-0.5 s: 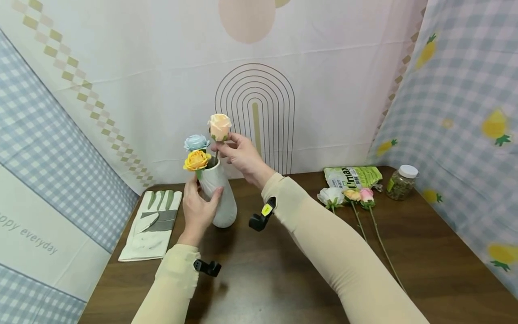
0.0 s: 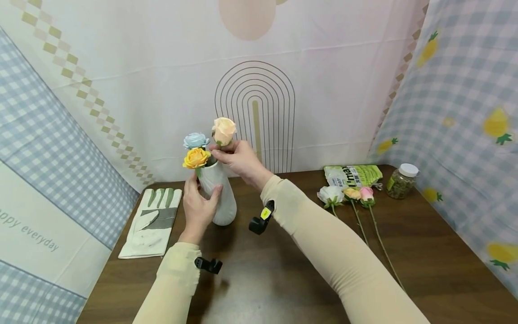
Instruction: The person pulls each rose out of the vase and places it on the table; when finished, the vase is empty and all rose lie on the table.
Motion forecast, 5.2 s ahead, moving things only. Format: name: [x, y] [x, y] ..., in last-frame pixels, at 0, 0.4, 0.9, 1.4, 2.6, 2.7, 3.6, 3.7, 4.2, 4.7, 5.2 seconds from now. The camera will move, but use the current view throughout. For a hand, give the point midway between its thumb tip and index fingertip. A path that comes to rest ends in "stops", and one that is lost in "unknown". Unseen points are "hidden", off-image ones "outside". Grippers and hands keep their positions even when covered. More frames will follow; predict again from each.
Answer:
peach rose: [223, 132] [226, 131] [227, 130] [226, 125] [285, 125] [302, 126] [339, 160] [333, 161] [323, 178] [314, 187] [315, 192]
right hand: [214, 152] [217, 157] [218, 155] [217, 153] [256, 136] [269, 134] [327, 184] [329, 186] [325, 202] [321, 207] [317, 216]

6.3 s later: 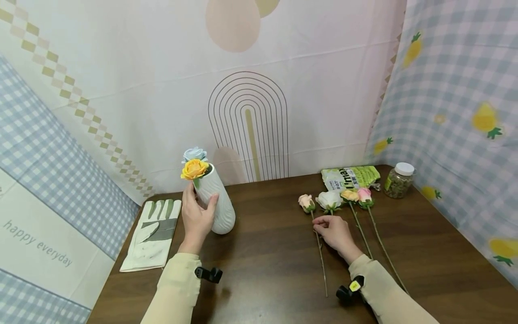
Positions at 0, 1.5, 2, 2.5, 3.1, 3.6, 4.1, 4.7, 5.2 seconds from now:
yellow rose: [194, 169] [194, 169] [194, 169] [195, 169] [194, 163] [213, 148] [218, 151] [221, 144] [233, 141]
left hand: [208, 186] [208, 186] [208, 186] [209, 194] [211, 200] stops
right hand: [316, 224] [231, 183] [204, 178] [201, 178] [198, 173] [210, 157] [212, 164] [214, 161] [221, 155]

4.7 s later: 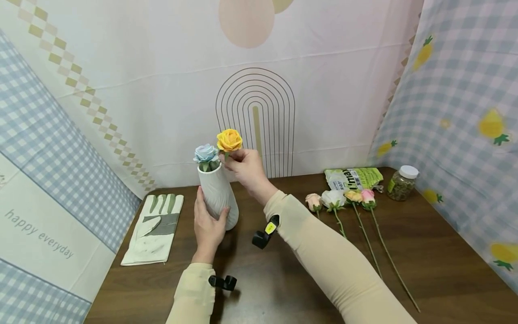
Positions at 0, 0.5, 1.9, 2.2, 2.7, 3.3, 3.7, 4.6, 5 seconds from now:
yellow rose: [229, 140] [241, 138] [348, 172] [346, 177] [332, 175] [305, 183] [295, 192] [296, 203] [296, 204]
right hand: [222, 157] [229, 151] [327, 181] [328, 189] [327, 191] [310, 201] [302, 210] [302, 222] [302, 222]

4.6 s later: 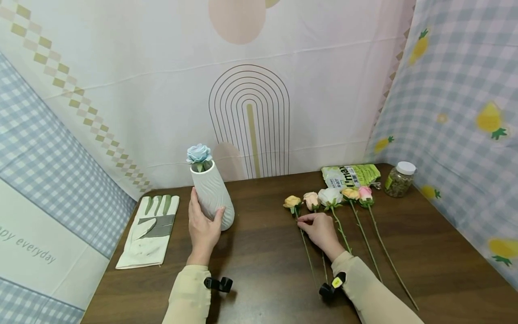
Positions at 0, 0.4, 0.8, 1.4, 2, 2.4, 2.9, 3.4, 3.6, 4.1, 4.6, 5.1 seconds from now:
light blue rose: [198, 154] [198, 154] [198, 154] [198, 154] [196, 156] [186, 161] [187, 161] [197, 156] [203, 143] [223, 135] [226, 137] [250, 125]
right hand: [299, 221] [299, 221] [298, 206] [238, 169] [204, 163] [194, 164] [193, 171] [198, 161] [203, 154] [214, 150] [216, 155] [233, 141]

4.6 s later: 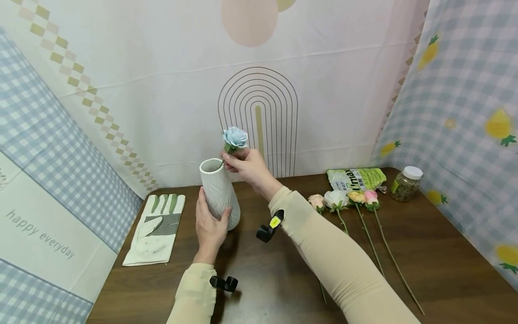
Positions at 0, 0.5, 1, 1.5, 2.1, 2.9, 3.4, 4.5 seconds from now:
light blue rose: [235, 139] [259, 127] [315, 131] [355, 159] [320, 174] [287, 192] [284, 198] [285, 203]
right hand: [225, 156] [242, 143] [291, 138] [333, 168] [316, 191] [293, 207] [287, 218] [285, 223]

